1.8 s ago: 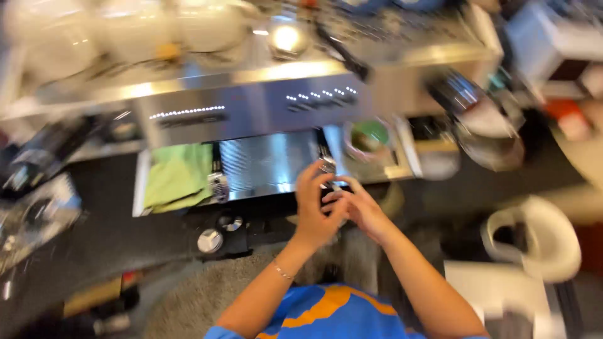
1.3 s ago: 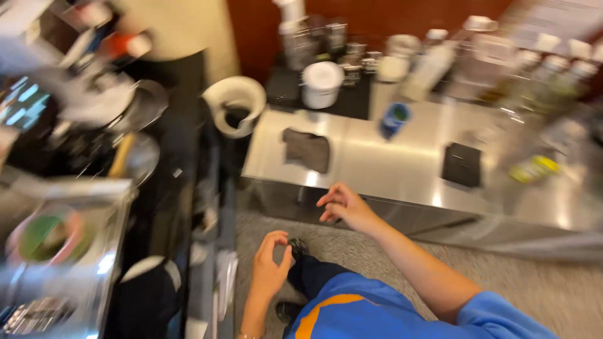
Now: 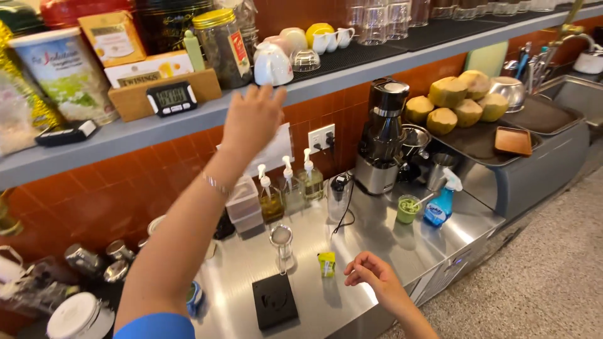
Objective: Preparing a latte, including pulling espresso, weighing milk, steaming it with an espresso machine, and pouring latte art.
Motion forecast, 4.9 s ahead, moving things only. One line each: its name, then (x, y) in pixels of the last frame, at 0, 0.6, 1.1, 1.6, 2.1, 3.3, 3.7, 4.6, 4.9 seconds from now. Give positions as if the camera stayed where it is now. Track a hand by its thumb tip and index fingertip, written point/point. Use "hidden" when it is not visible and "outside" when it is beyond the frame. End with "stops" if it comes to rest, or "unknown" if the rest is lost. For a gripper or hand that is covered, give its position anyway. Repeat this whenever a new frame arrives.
small white coffee cup: (273, 66) (276, 58) (207, 256) outside outside outside outside outside outside
left hand: (282, 119)/(279, 99) (268, 85)/(268, 86) (181, 289)/(207, 295) outside outside outside outside outside outside
right hand: (359, 266)/(355, 269) (352, 247)/(348, 251) (335, 300)/(333, 296) outside outside unknown

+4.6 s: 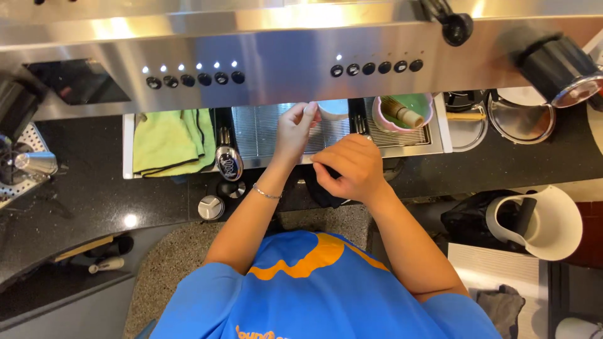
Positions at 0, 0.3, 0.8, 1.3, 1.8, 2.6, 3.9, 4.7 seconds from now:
small white coffee cup: (332, 108) (334, 109) (334, 108) (337, 108) (336, 109) (340, 108) (344, 108) (344, 112)
left hand: (314, 104)/(319, 117) (316, 102)/(321, 116) (314, 102)/(322, 115) (321, 99)/(325, 116) (317, 101)/(322, 119) (320, 101)/(326, 117) (325, 108)/(331, 116) (329, 115)/(333, 124)

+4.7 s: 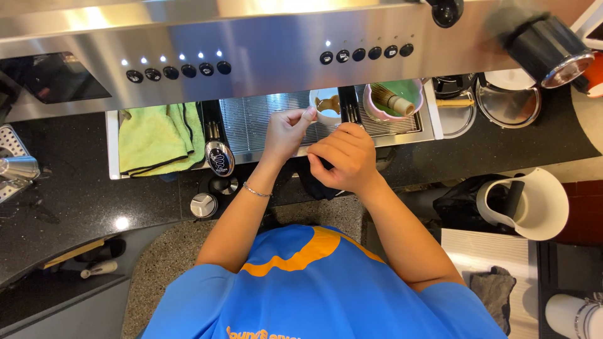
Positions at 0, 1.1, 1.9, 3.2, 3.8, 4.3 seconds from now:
left hand: (312, 109)/(318, 118) (316, 116)/(318, 125) (316, 123)/(317, 131) (339, 139)/(311, 95) stops
right hand: (310, 152)/(314, 152) (315, 153)/(317, 151) (316, 155)/(320, 154) (320, 154)/(322, 152) (321, 154)/(323, 153) (324, 157)/(326, 155)

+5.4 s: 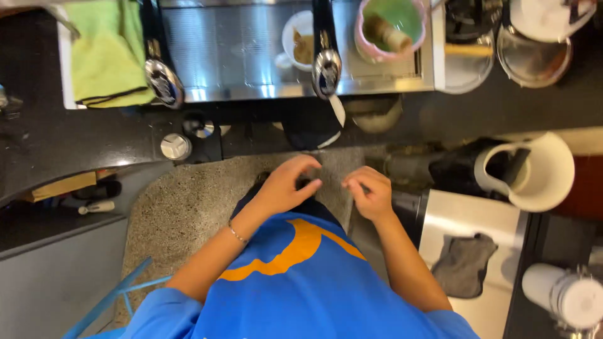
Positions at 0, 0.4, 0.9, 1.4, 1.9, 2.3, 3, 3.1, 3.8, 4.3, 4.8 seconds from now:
stainless steel fridge door: hidden (412, 249) (412, 249) (423, 247) (417, 255) (362, 185) (371, 178) (375, 183) (419, 227) (415, 248) (414, 262)
stainless steel fridge door: hidden hidden outside outside outside outside (399, 322) (406, 323) outside outside outside
left hand: (313, 178)/(312, 162) (333, 244)/(338, 222) (342, 289)/(351, 273) (404, 306)/(407, 289) (401, 268)/(398, 243) (363, 197)/(376, 176) (375, 195)/(382, 175) (377, 203)/(385, 184) (401, 272)/(421, 271) (434, 313)/(425, 269) (437, 333)/(435, 298)
right hand: (349, 181)/(349, 184) (376, 233)/(377, 230) (391, 289)/(391, 285) (399, 262)/(409, 272) (360, 251)/(383, 261) (349, 228)/(351, 219) (387, 253)/(401, 258) (393, 258)/(398, 264) (336, 315)/(333, 321) (375, 322)/(372, 319) (398, 326)/(396, 328)

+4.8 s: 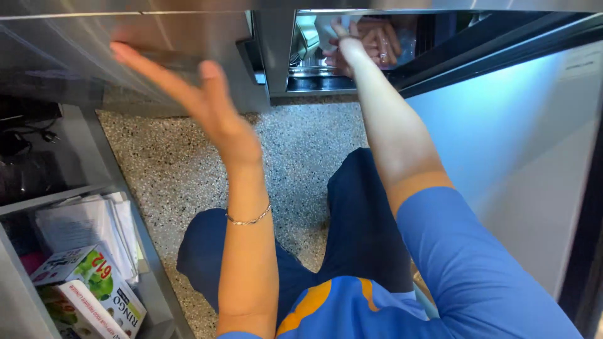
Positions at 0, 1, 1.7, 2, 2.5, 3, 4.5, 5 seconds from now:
stainless steel fridge door: (151, 61) (125, 96) stops
stainless steel fridge door: (504, 160) (504, 160) (296, 117) (242, 166) (270, 314) stops
white plastic milk jug: (332, 32) (340, 108) (329, 51) (251, 94) (233, 240) stops
left hand: (198, 77)/(119, 81) (221, 113)/(219, 105) (266, 121)/(264, 122) (229, 156)/(224, 148) (202, 258)/(199, 250) outside outside outside
right hand: (335, 23)/(344, 20) (342, 119)/(343, 125) (349, 70)/(343, 78) (315, 29)/(308, 36) outside (168, 338)/(169, 329) outside outside

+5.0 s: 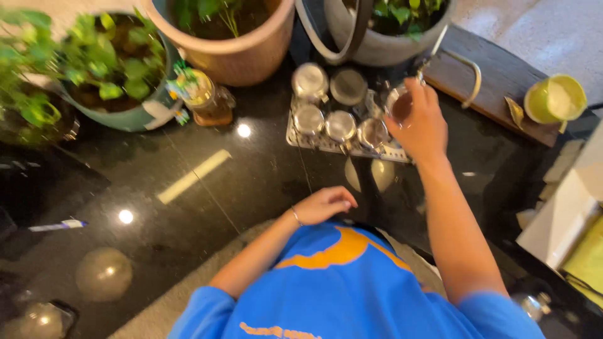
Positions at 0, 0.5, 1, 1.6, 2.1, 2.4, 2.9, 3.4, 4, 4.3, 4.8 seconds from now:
steel milk pitcher: (401, 105) (446, 247) outside outside outside outside outside stops
left hand: (348, 206)/(353, 207) (404, 245)/(411, 222) outside outside outside outside outside outside outside outside outside
right hand: (384, 120)/(407, 81) (397, 252)/(425, 232) outside outside outside outside outside outside outside outside outside

